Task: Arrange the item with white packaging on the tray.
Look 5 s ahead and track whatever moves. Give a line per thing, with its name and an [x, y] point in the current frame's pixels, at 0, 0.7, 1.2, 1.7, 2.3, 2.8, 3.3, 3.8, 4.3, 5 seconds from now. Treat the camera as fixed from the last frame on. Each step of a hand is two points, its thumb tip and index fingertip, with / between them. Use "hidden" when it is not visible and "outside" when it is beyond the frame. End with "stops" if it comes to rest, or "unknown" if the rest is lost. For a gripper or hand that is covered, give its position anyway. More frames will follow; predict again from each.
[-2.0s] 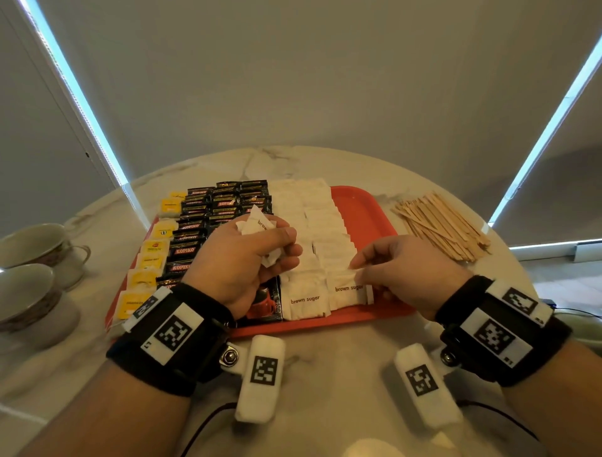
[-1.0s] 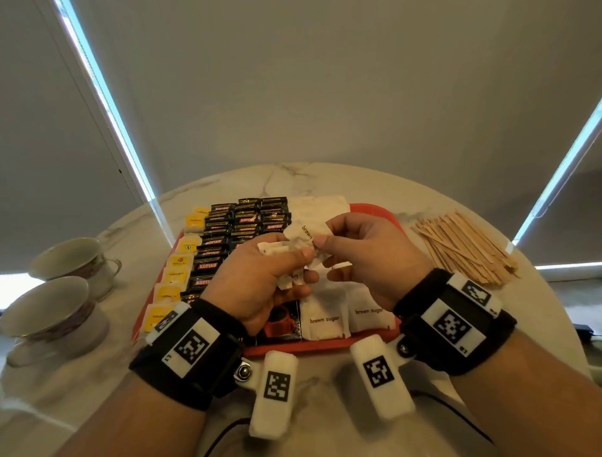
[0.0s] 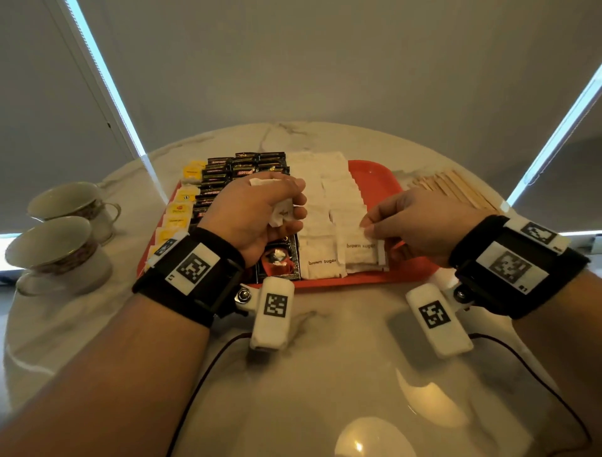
white brown-sugar packet: [360, 247] [366, 259] stops
white brown-sugar packet: hidden hidden hidden hidden hidden hidden [292, 169] [296, 188] [295, 185] [319, 215]
bunch of white sugar packets: [275, 200] [287, 207] [300, 213] [283, 199] [277, 169] [275, 171] [257, 165] [267, 191] [267, 197] [261, 191]
left hand: [303, 184]/[300, 184] [309, 197]/[312, 188] [314, 218]/[320, 198] [291, 200]/[295, 181] [280, 170]/[285, 151] [283, 141]/[284, 149] [279, 173]/[269, 153] [290, 160]/[292, 168] [288, 171]/[287, 174] [266, 174]/[265, 162]
right hand: [366, 235]/[359, 234] [365, 232]/[359, 238] [386, 177]/[379, 186] [381, 150]/[378, 170] [357, 123]/[346, 150] [289, 163]/[298, 164] [304, 161]/[308, 164] [297, 163]/[288, 162] [301, 168]/[298, 174] [328, 205]/[325, 205]

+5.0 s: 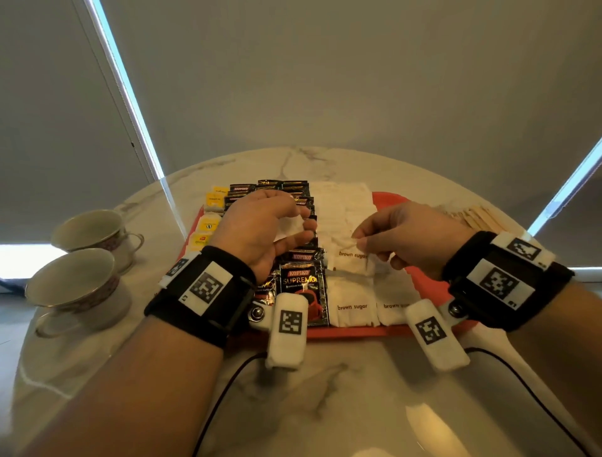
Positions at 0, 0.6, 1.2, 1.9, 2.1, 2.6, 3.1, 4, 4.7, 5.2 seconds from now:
white brown-sugar packet: [350, 255] [348, 272] stops
white brown-sugar packet: hidden hidden [312, 215] [338, 204] [329, 217] [389, 247] [391, 271] stops
bunch of white sugar packets: [290, 227] [289, 218] [303, 225] [307, 230] [304, 237] hidden hidden hidden hidden hidden
white brown-sugar packet: hidden hidden hidden hidden hidden [309, 221] [305, 218] [327, 208] [339, 209] [364, 301]
left hand: [296, 210]/[296, 198] [284, 216]/[293, 200] [316, 208]/[314, 207] [326, 196]/[327, 200] [321, 207]/[322, 206] [317, 222]/[313, 203] [313, 218]/[308, 199] [320, 216]/[301, 199] [330, 212]/[330, 200] [330, 285]/[330, 281]
right hand: [359, 245]/[356, 245] [347, 237]/[346, 242] [327, 215]/[330, 219] [341, 202]/[335, 203] [334, 214]/[329, 214] [398, 245]/[397, 232] [396, 264]/[394, 258] [340, 209]/[342, 211] [352, 203]/[351, 204] [362, 276]/[358, 278]

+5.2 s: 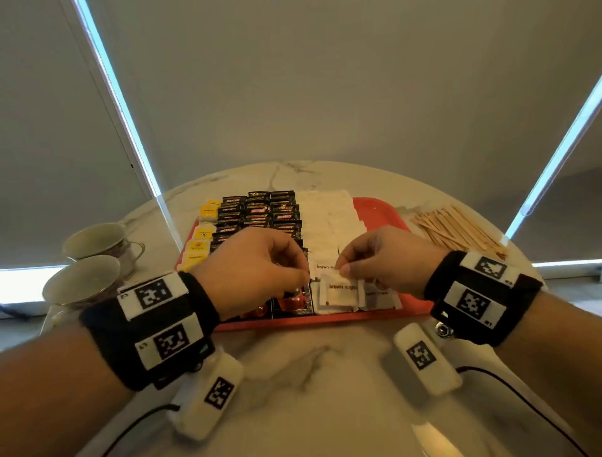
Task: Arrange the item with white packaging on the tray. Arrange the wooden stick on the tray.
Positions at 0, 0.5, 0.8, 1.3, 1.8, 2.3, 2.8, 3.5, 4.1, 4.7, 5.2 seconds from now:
pile of wooden stir sticks: [458, 232] [458, 232] [458, 232] [458, 232] [458, 232] [458, 232] [458, 232] [429, 225] [342, 321] [287, 377] [318, 398]
left hand: [310, 275]/[309, 270] [309, 318]/[341, 299] [311, 315]/[343, 299] [323, 314]/[361, 290] [321, 315]/[346, 283] [309, 316]/[325, 297] [312, 312]/[316, 306] [293, 258]/[291, 253] [284, 251]/[293, 253] [294, 298]/[304, 293] [280, 296]/[287, 292]
right hand: [339, 268]/[337, 270] [346, 278]/[343, 286] [348, 273]/[341, 286] [374, 253]/[362, 256] [390, 214]/[386, 211] [388, 202]/[386, 213] [388, 189]/[388, 196] [425, 233]/[440, 216] [338, 358]/[329, 291] [294, 427]/[254, 342] [288, 434]/[277, 324]

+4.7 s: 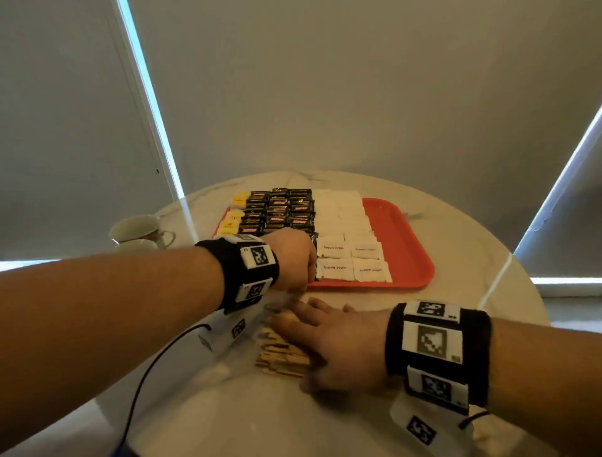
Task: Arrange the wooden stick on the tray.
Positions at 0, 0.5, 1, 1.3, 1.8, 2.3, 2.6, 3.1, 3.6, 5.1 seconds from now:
pile of wooden stir sticks: [293, 351] [319, 372] stops
bundle of wooden stir sticks: hidden hidden hidden [302, 301] [304, 239] [301, 227] [301, 225] [292, 202] [297, 203] [278, 200]
left hand: [302, 284]/[311, 281] [290, 282]/[296, 279] [287, 252]/[283, 256] [263, 213]/[261, 221] [283, 179]/[292, 160] [281, 216]/[274, 214] [279, 218]/[279, 214] [277, 166]/[279, 169] [280, 165]/[285, 137] [306, 172]/[317, 177]
right hand: [298, 385]/[267, 316] [292, 386]/[286, 305] [275, 358]/[280, 307] [265, 297]/[279, 300] [279, 197]/[276, 211] [285, 181]/[281, 194] [286, 179]/[282, 193] [285, 156]/[273, 164] [276, 156]/[276, 173] [250, 221]/[249, 217]

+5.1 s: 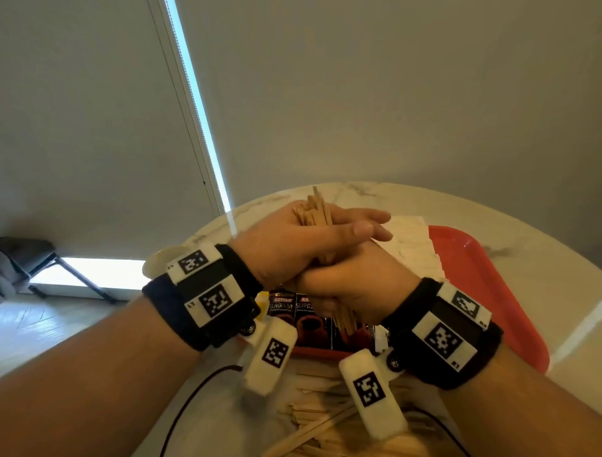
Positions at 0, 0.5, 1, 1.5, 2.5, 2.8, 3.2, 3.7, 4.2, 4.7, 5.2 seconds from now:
bundle of wooden stir sticks: [329, 259] [314, 208] [331, 220] [338, 228] [335, 249] [343, 261] [390, 274] [497, 300] [489, 321] [496, 327] [497, 326]
left hand: [370, 226]/[383, 227] [333, 164]/[340, 195] [386, 205]/[361, 227] [340, 168]/[354, 183] [351, 183]/[348, 223] [320, 172]/[326, 202] [383, 196]/[391, 225] [461, 287]/[457, 282] [477, 323]/[465, 300] [480, 340]/[479, 328] [482, 342]/[485, 326]
right hand: [292, 280]/[290, 283] [358, 185]/[317, 203] [339, 216]/[338, 224] [341, 215]/[344, 219] [336, 233]/[327, 247] [326, 252]/[359, 254] [371, 268]/[395, 262] [472, 282]/[496, 291] [473, 294]/[500, 288] [498, 308]/[501, 314] [476, 270]/[472, 267]

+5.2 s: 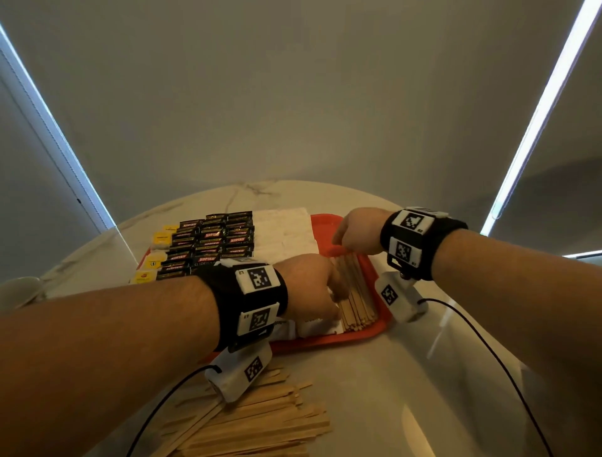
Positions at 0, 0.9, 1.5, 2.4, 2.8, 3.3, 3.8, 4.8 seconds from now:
bundle of wooden stir sticks: [355, 293] [356, 300] [345, 271] stops
bundle of wooden stir sticks: hidden hidden hidden [196, 368] [190, 315] [192, 285] [183, 282] [191, 225]
left hand: [342, 311]/[348, 295] [348, 309]/[353, 293] outside/[172, 413] [133, 336]/[156, 305] [148, 283]/[152, 222] [150, 227]/[162, 196] [164, 214]/[172, 186] [140, 192]/[200, 214]
right hand: [340, 248]/[341, 246] [339, 265]/[344, 267] outside/[191, 390] [159, 378]/[181, 380] [152, 321]/[161, 323] [136, 296]/[169, 300] [121, 279]/[159, 293] [144, 243]/[171, 253]

